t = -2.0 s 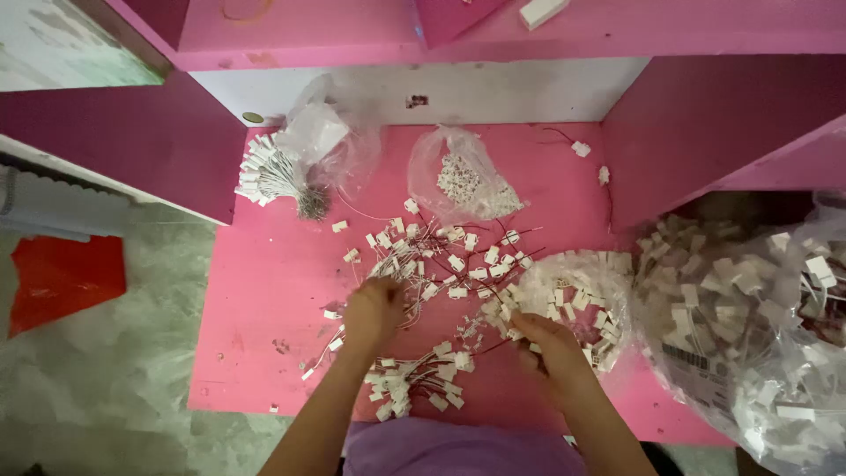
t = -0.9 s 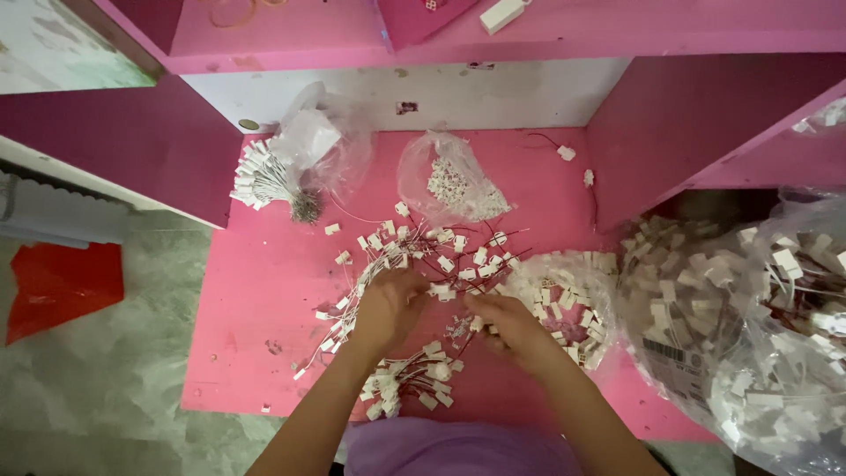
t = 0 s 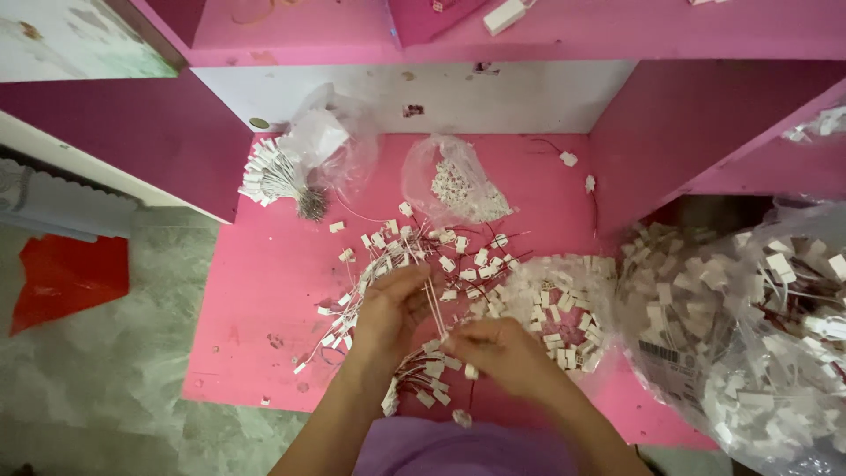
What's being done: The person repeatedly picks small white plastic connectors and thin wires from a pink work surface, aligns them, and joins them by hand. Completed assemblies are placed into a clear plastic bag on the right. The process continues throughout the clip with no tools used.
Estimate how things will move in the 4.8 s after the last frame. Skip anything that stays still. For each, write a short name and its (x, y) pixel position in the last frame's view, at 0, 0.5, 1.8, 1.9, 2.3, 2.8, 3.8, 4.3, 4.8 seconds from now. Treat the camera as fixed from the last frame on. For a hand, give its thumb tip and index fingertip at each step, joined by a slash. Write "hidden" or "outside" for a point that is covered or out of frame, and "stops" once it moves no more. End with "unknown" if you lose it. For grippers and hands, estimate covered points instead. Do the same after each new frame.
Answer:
white connector with red and black wires: (465, 407) (478, 379) (478, 340) hidden hidden hidden hidden (518, 350) (487, 361)
white connector with white wires: (435, 311) (435, 384) (449, 333) (456, 332) (451, 342) (453, 338) (449, 344) (476, 352) (466, 364)
small white plastic housing: (472, 370) (505, 336) (491, 315) (490, 314) (478, 327) (475, 321) (467, 331) (512, 334) (501, 346)
left hand: (417, 274)/(427, 267) (467, 332)/(477, 334) (459, 340)/(462, 344) (462, 345)/(460, 344) (458, 335)/(464, 347) (456, 331)/(458, 344) (455, 332)/(456, 347) (430, 317)/(428, 318) (437, 320)/(439, 310)
right hand: (454, 340)/(446, 342) (497, 299)/(487, 313) (496, 286)/(484, 308) (496, 286)/(483, 307) (483, 304)/(473, 311) (479, 302)/(466, 305) (469, 307)/(460, 319) (513, 307)/(506, 329) (497, 323)/(490, 342)

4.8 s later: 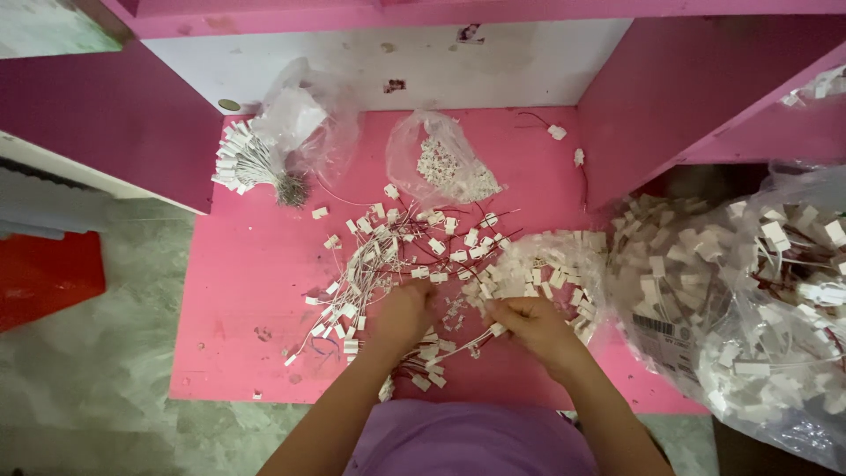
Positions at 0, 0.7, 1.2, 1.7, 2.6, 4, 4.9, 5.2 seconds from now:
white connector with red and black wires: (484, 344) (488, 326) (490, 314) (494, 307) (495, 309) hidden hidden (491, 315)
white connector with white wires: (463, 348) (443, 330) (453, 303) (456, 301) (459, 303) (441, 318) stops
small white plastic housing: (497, 328) (468, 315) (474, 296) (479, 291) (477, 292) (459, 303) stops
left hand: (432, 304)/(432, 294) (442, 287)/(445, 286) (451, 278)/(451, 267) (455, 285)/(454, 271) (462, 286)/(466, 266) (452, 311)/(456, 286) (462, 319)/(449, 315) (458, 319)/(448, 294)
right hand: (492, 305)/(486, 325) (461, 295)/(455, 300) (469, 281)/(466, 287) (478, 270)/(475, 280) (481, 272)/(469, 280) (467, 286)/(465, 302) (477, 287)/(475, 293) (492, 282)/(472, 287)

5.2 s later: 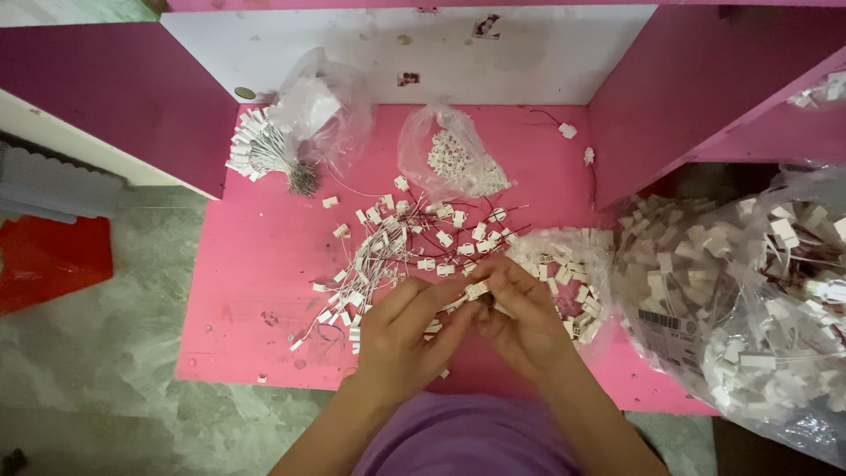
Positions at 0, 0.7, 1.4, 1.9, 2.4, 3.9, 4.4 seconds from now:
white connector with red and black wires: hidden hidden hidden hidden (477, 269) (466, 305) (461, 303)
small white plastic housing: hidden hidden hidden hidden hidden (505, 281) (507, 302)
left hand: (470, 307)/(461, 281) (468, 310)/(468, 286) (383, 301)/(385, 294) (480, 275)/(483, 254) (480, 256)/(482, 245) (494, 283)/(492, 290) (464, 285)/(465, 290)
right hand: (502, 275)/(482, 278) (489, 288)/(479, 292) (532, 291)/(523, 299) (509, 286)/(507, 288) (525, 281)/(535, 295) (512, 260)/(497, 262) (512, 282)/(493, 262)

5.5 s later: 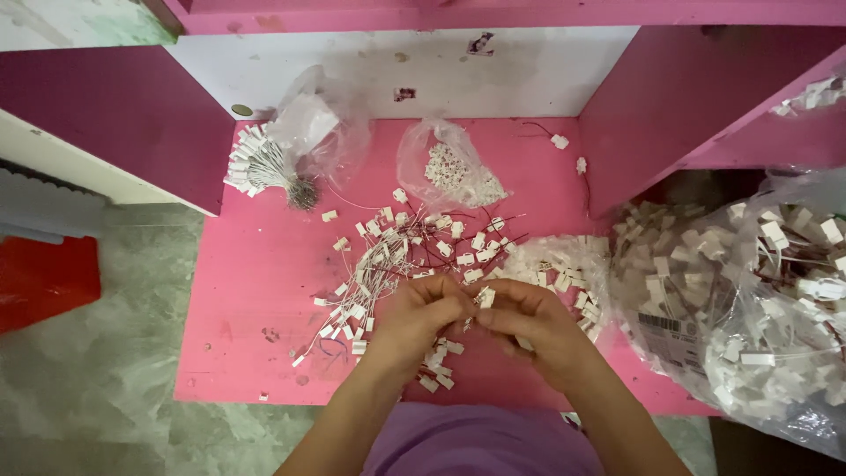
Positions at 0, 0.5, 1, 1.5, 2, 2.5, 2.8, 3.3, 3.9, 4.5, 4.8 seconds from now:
white connector with red and black wires: (465, 320) (467, 311) (469, 308) (470, 307) (472, 305) (479, 337) (478, 352) (476, 377) hidden hidden hidden
small white plastic housing: (485, 297) (486, 301) (488, 304) (481, 303) (483, 296) (508, 297) (508, 316) (500, 323) (488, 303) (490, 302) (475, 317)
left hand: (465, 306)/(460, 312) (462, 321)/(457, 326) (468, 319)/(461, 325) (466, 317)/(459, 321) (469, 309)/(470, 308) (450, 300)/(450, 301) (451, 302)/(447, 296) (482, 312)/(481, 301) (483, 316)/(480, 299) (482, 317)/(481, 301) (462, 323)/(462, 307)
right hand: (485, 315)/(473, 295) (498, 299)/(480, 288) (502, 290)/(487, 289) (491, 301)/(482, 291) (493, 294)/(485, 283) (520, 295)/(511, 291) (509, 305)/(503, 305) (497, 305)/(491, 313) (497, 290)/(494, 296) (498, 286)/(499, 295) (484, 299)/(480, 305)

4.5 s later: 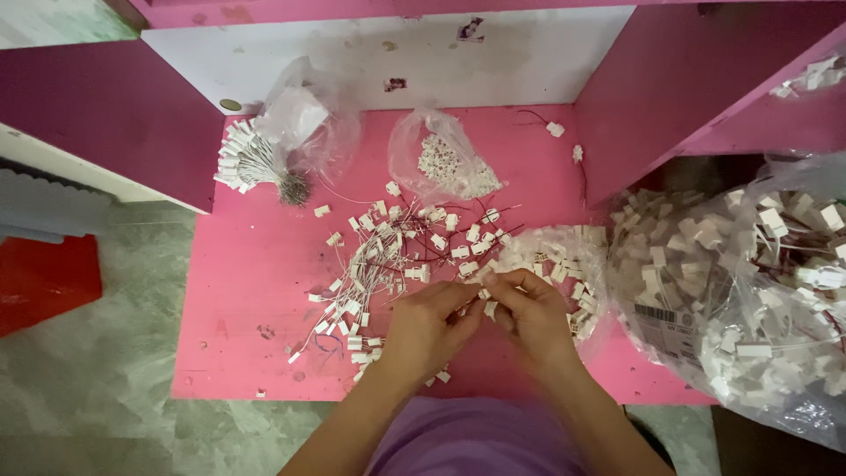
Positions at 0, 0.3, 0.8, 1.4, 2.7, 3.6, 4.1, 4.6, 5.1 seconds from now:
white connector with red and black wires: hidden hidden (455, 313) (430, 391) (472, 349) hidden hidden hidden hidden
small white plastic housing: (484, 294) (469, 309) (483, 301) (424, 345) (483, 303) (470, 292) stops
white connector with white wires: (301, 349) (301, 349) (308, 357) (400, 298) (414, 346) (412, 350) (421, 343) (424, 343) (443, 323)
left hand: (475, 310)/(475, 293) (457, 316)/(456, 299) (305, 347)/(300, 349) (387, 307)/(395, 305) (453, 301)/(463, 313) (447, 309)/(449, 325) (457, 304)/(453, 319) (456, 300)/(449, 310) (452, 302)/(456, 314)
right hand: (493, 277)/(493, 287) (479, 291)/(475, 297) (483, 282)/(482, 298) (408, 328)/(405, 335) (477, 276)/(467, 274) (475, 273)/(476, 285) (470, 282)/(466, 290) (467, 276)/(464, 287) (472, 279)/(470, 296)

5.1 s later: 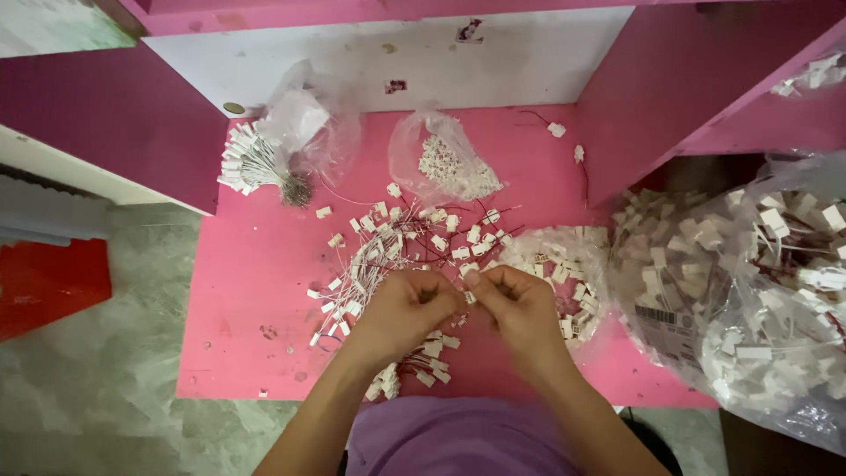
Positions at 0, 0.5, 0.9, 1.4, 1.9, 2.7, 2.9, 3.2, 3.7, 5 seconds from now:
white connector with red and black wires: hidden hidden (513, 324) (502, 331) (497, 317) (493, 312) (494, 313) (493, 310) hidden hidden
small white plastic housing: (469, 297) (502, 296) (527, 301) (519, 305) (491, 299) (485, 285) (485, 285) (486, 282) (473, 301) hidden
white connector with white wires: (443, 324) (464, 310) (484, 330) (482, 337) (471, 315) (460, 298) (461, 296) (460, 286) (451, 307) hidden
left hand: (454, 303)/(457, 315) (453, 291)/(454, 299) (450, 317)/(455, 314) (458, 326)/(454, 314) (473, 292)/(473, 283) (472, 286)/(477, 267) (473, 289)/(476, 272) (482, 291)/(482, 273) (471, 308)/(468, 293) (429, 266)/(421, 255)
right hand: (473, 280)/(471, 297) (499, 277)/(499, 294) (526, 277)/(523, 296) (517, 283)/(512, 300) (489, 289)/(482, 299) (489, 276)/(481, 279) (490, 277)/(484, 286) (499, 272)/(494, 270) (484, 286)/(487, 298) (474, 271)/(470, 289)

